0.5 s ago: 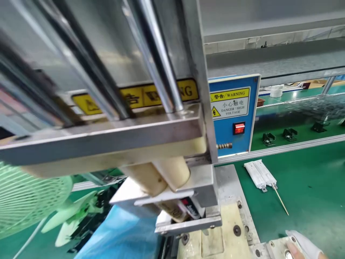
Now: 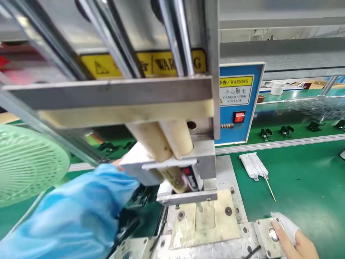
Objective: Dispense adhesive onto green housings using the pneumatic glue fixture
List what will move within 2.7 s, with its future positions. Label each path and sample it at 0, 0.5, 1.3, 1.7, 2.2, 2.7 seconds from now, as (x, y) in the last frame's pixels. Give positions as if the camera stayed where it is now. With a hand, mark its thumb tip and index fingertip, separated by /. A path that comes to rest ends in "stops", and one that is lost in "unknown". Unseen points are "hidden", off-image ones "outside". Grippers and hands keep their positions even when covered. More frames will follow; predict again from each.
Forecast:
green plastic housing: hidden (195, 249) (206, 214) stops

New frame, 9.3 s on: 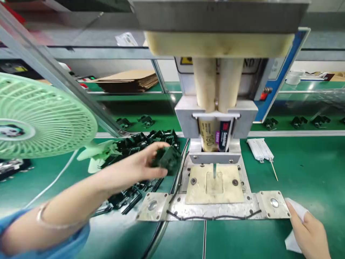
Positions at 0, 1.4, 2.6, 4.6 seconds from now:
green plastic housing: (169, 160) (215, 181) stops
white wiping cloth: (295, 216) (289, 205) (291, 206) (291, 207)
left hand: (175, 178)/(177, 160) (163, 193)/(164, 181) (159, 194)/(162, 189) (153, 188)/(155, 188)
right hand: (285, 205)/(290, 223) (276, 196)/(280, 201) (275, 194)/(282, 206) (276, 194)/(279, 194)

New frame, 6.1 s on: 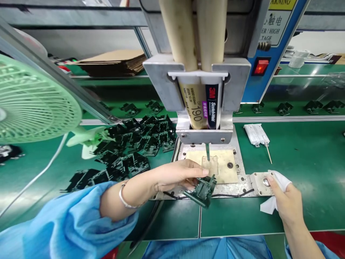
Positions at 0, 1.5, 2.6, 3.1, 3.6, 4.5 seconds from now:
green plastic housing: hidden (197, 257) hidden (186, 108) hidden hidden
green plastic housing: (155, 107) (155, 107) (155, 107) (160, 123) (169, 146) (209, 166)
white wiping cloth: (279, 186) outside hidden hidden (288, 194) (291, 191)
right hand: (266, 175)/(268, 176) outside unknown

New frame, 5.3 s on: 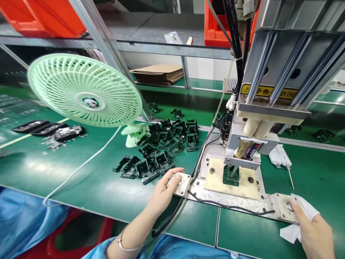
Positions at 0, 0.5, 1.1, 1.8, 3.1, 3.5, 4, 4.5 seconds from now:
green plastic housing: (231, 176) (231, 176) (231, 176) (231, 176) (231, 176) (231, 176) (231, 172) (231, 210)
white wiping cloth: (303, 213) (305, 211) (304, 212) (304, 212) (305, 213) (306, 215) (304, 214) (324, 233)
left hand: (180, 173)/(183, 172) (181, 173)/(183, 172) (182, 174)/(183, 172) (183, 173)/(183, 172) (183, 174)/(181, 171) (180, 174)/(180, 170) (235, 182)/(229, 159) (242, 214)/(237, 197)
right hand: (288, 198)/(293, 212) (287, 199)/(293, 211) (288, 198)/(292, 208) (288, 198)/(292, 203) (290, 198)/(293, 200) (290, 199)/(294, 202) (290, 201)/(293, 204) (299, 217)/(306, 218)

